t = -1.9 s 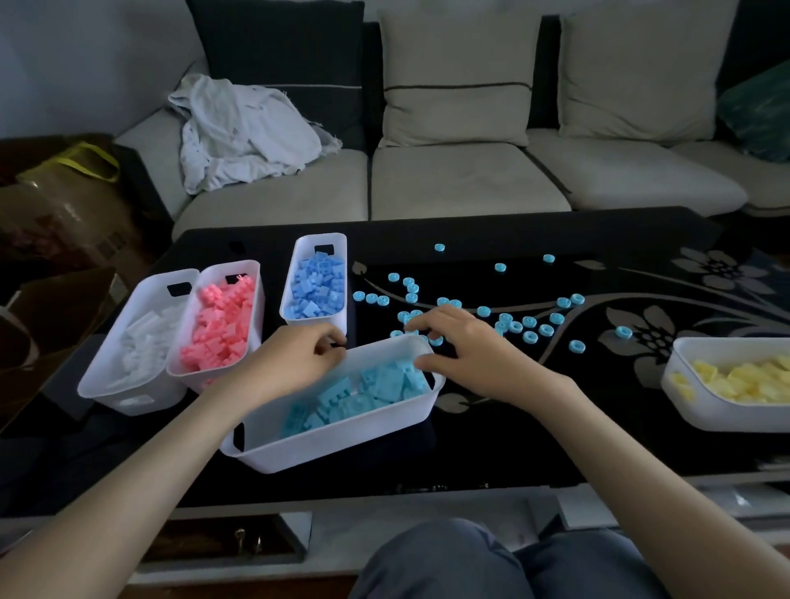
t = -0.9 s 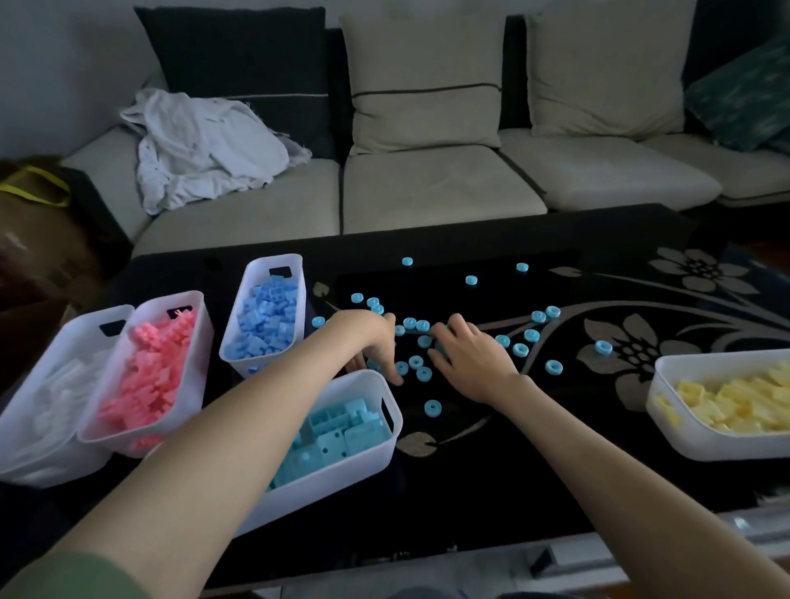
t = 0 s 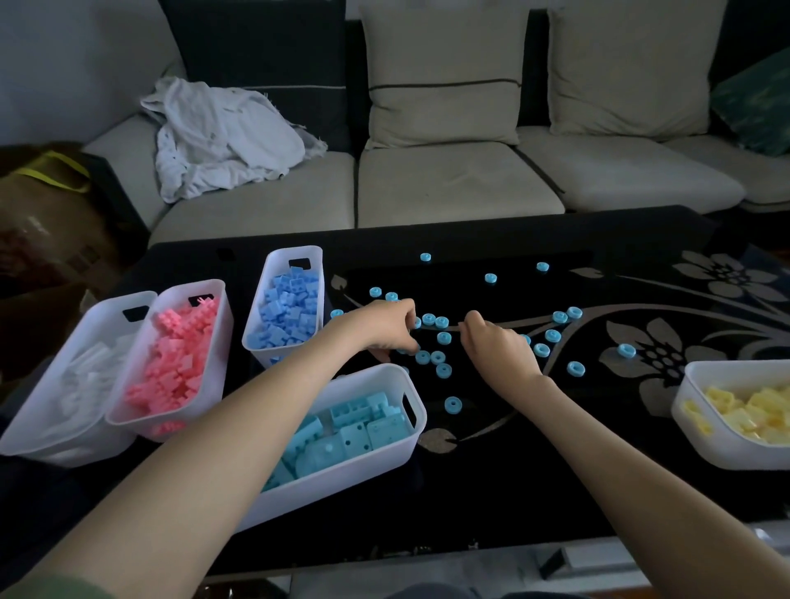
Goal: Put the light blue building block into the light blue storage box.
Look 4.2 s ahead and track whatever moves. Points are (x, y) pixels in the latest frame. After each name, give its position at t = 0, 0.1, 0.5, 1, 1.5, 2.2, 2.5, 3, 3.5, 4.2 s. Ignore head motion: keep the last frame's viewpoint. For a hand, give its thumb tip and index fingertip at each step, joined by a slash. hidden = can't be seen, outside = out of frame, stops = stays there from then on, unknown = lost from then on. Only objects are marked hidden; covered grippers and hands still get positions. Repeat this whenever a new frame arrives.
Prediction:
handful of light blue round blocks: hidden (412, 325) (325, 332) hidden hidden hidden hidden hidden hidden hidden
handful of light blue round blocks: hidden hidden hidden hidden hidden (350, 384) (350, 383) (349, 383) (348, 354) hidden
left hand: (417, 348)/(415, 328) (418, 341)/(412, 321) (346, 357)/(341, 333) (272, 465)/(280, 423) (339, 380)/(344, 354) (388, 364)/(397, 339) (371, 383)/(369, 352) (362, 368)/(363, 366) (365, 336)/(368, 334) (309, 440)/(322, 431)
right hand: (462, 325)/(476, 337) (465, 319)/(477, 332) (386, 302)/(397, 321) (276, 405)/(282, 404) (378, 375)/(361, 358) (405, 363)/(398, 336) (410, 348)/(413, 345) (420, 334)/(436, 345) (430, 311)/(445, 333) (306, 397)/(336, 420)

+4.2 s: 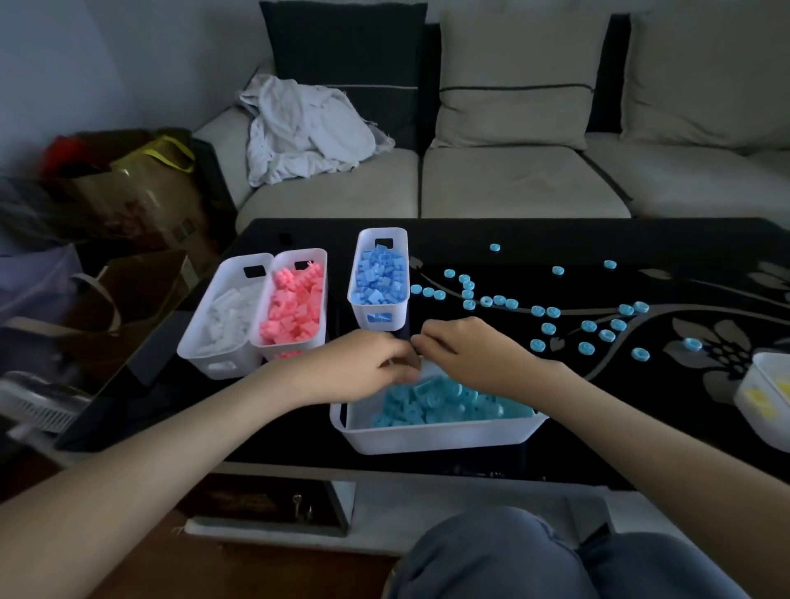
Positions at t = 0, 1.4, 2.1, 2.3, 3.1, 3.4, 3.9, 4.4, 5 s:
handful of light blue round blocks: (543, 337) hidden (442, 362) (432, 378) hidden hidden hidden hidden hidden
left hand: (416, 371)/(422, 369) (476, 323)/(477, 330) (459, 344)/(464, 359) (438, 380)/(447, 385) (392, 339)/(421, 340) (456, 308)/(468, 321) (583, 356)/(570, 324) (541, 331)/(531, 317) (501, 327)/(488, 319)
right hand: (414, 338)/(438, 358) (515, 307)/(521, 298) (513, 308)/(522, 320) (517, 303)/(527, 321) (413, 356)/(433, 370) (485, 310)/(471, 313) (612, 320)/(646, 301) (600, 301)/(612, 292) (601, 321)/(608, 331)

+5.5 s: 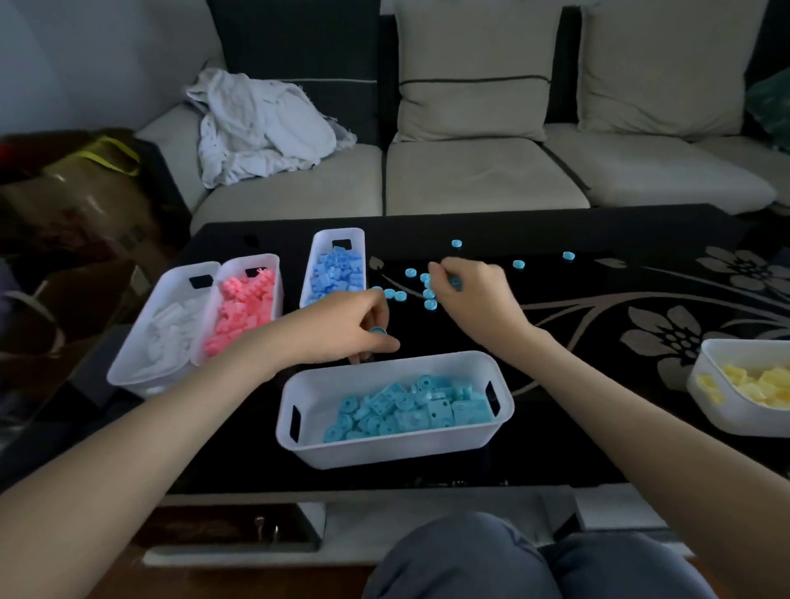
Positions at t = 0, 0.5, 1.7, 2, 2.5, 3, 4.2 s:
handful of light blue round blocks: (389, 293) (389, 293) hidden hidden (425, 287) hidden hidden
left hand: (400, 340)/(383, 328) (374, 349)/(359, 352) (401, 297)/(400, 281) (401, 301)/(411, 284) (434, 284)/(430, 279) (355, 409)/(363, 394) (465, 270)/(461, 250)
right hand: (432, 266)/(449, 297) (384, 324)/(389, 348) (423, 287)/(426, 277) (433, 285)/(446, 289) (450, 273)/(462, 300) (351, 352)/(367, 363) (517, 272)/(558, 242)

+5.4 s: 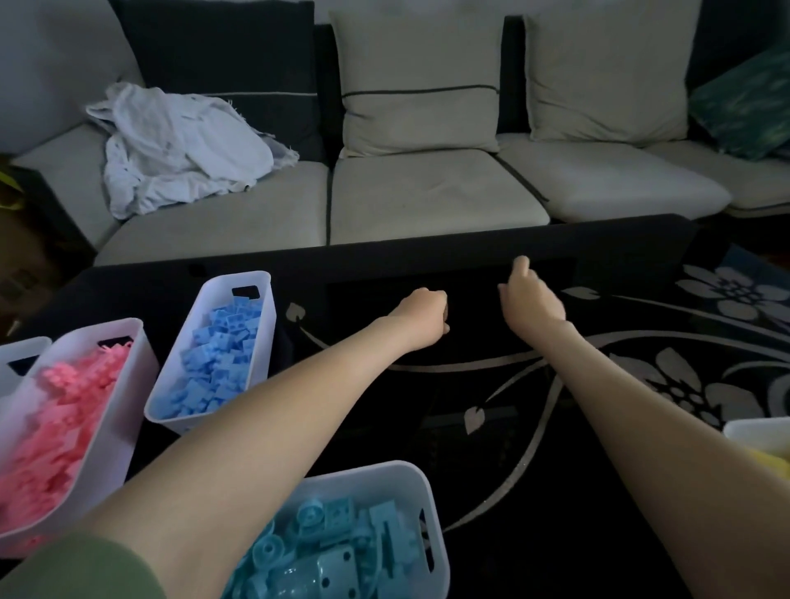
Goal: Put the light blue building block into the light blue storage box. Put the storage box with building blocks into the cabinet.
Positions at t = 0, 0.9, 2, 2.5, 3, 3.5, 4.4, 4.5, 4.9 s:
white box of yellow blocks: (763, 447) (763, 447) outside (676, 392) (656, 413) stops
left hand: (447, 322)/(441, 316) (260, 560)/(286, 519) (673, 521)/(656, 465) (715, 459)/(687, 443) outside outside outside outside outside
right hand: (501, 284)/(519, 266) (273, 583)/(277, 516) (732, 483)/(768, 443) (686, 485)/(667, 468) outside outside outside outside outside

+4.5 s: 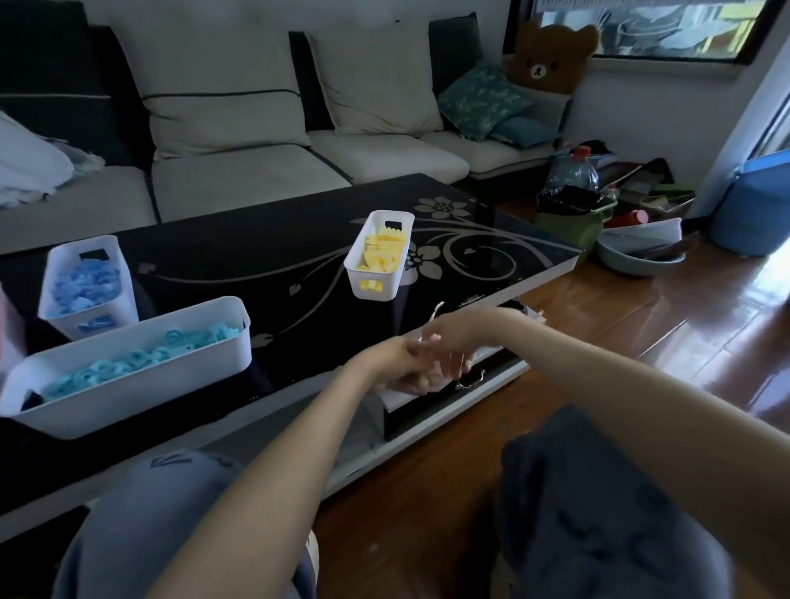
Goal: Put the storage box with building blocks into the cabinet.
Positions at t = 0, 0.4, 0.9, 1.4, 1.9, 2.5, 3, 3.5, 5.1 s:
white box of yellow blocks: (380, 254) (380, 254) (380, 254) (380, 254) (380, 254) (394, 332) (358, 398) (348, 457) hidden
pale pink face mask: (438, 358) (419, 382) (414, 367) (416, 361) stops
left hand: (438, 355)/(443, 365) (435, 372)/(425, 388) (409, 372)/(405, 366) (416, 382)/(418, 374) (383, 324)/(387, 313) (393, 329)/(403, 356) (381, 467)/(381, 451) (376, 515)/(377, 507) (330, 396)/(340, 384)
right hand: (432, 357)/(429, 359) (431, 389)/(424, 372) (420, 384)/(423, 343) (421, 394)/(414, 367) (403, 301)/(397, 255) (450, 337)/(469, 374) (421, 431)/(404, 429) (406, 468)/(399, 476) (340, 412)/(335, 404)

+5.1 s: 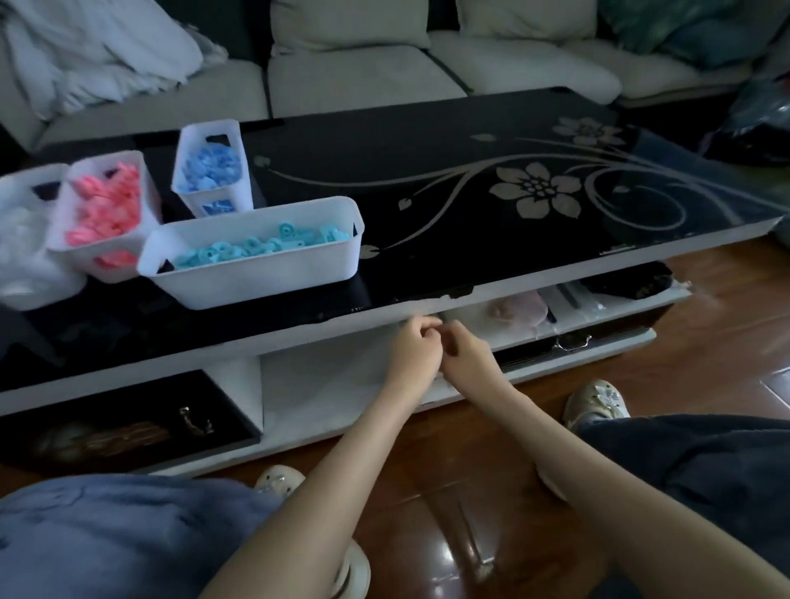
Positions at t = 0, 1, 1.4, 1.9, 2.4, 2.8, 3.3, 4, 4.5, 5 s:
white box of light blue blocks: (255, 252) (377, 317) (387, 391) (368, 392) (382, 374) (390, 370) stops
white box of blue blocks: (212, 169) (212, 169) (212, 169) (212, 169) (212, 169) (212, 169) (212, 169) (212, 169) (265, 242) (331, 299)
left hand: (430, 326)/(441, 315) (301, 392)/(326, 379) (333, 433)/(340, 425) (359, 429)/(361, 426) (389, 404)/(379, 399) (391, 391)/(389, 383) (352, 365)/(367, 369) (201, 303)/(204, 302) (192, 293)/(219, 329) (262, 299)/(289, 334)
right hand: (437, 344)/(431, 335) (463, 276)/(468, 304) (462, 346)/(470, 360) (396, 413)/(399, 406) (405, 397)/(400, 392) (416, 397)/(419, 379) (405, 343)/(413, 361) (250, 225)/(234, 183) (298, 234)/(313, 260) (423, 315)/(401, 329)

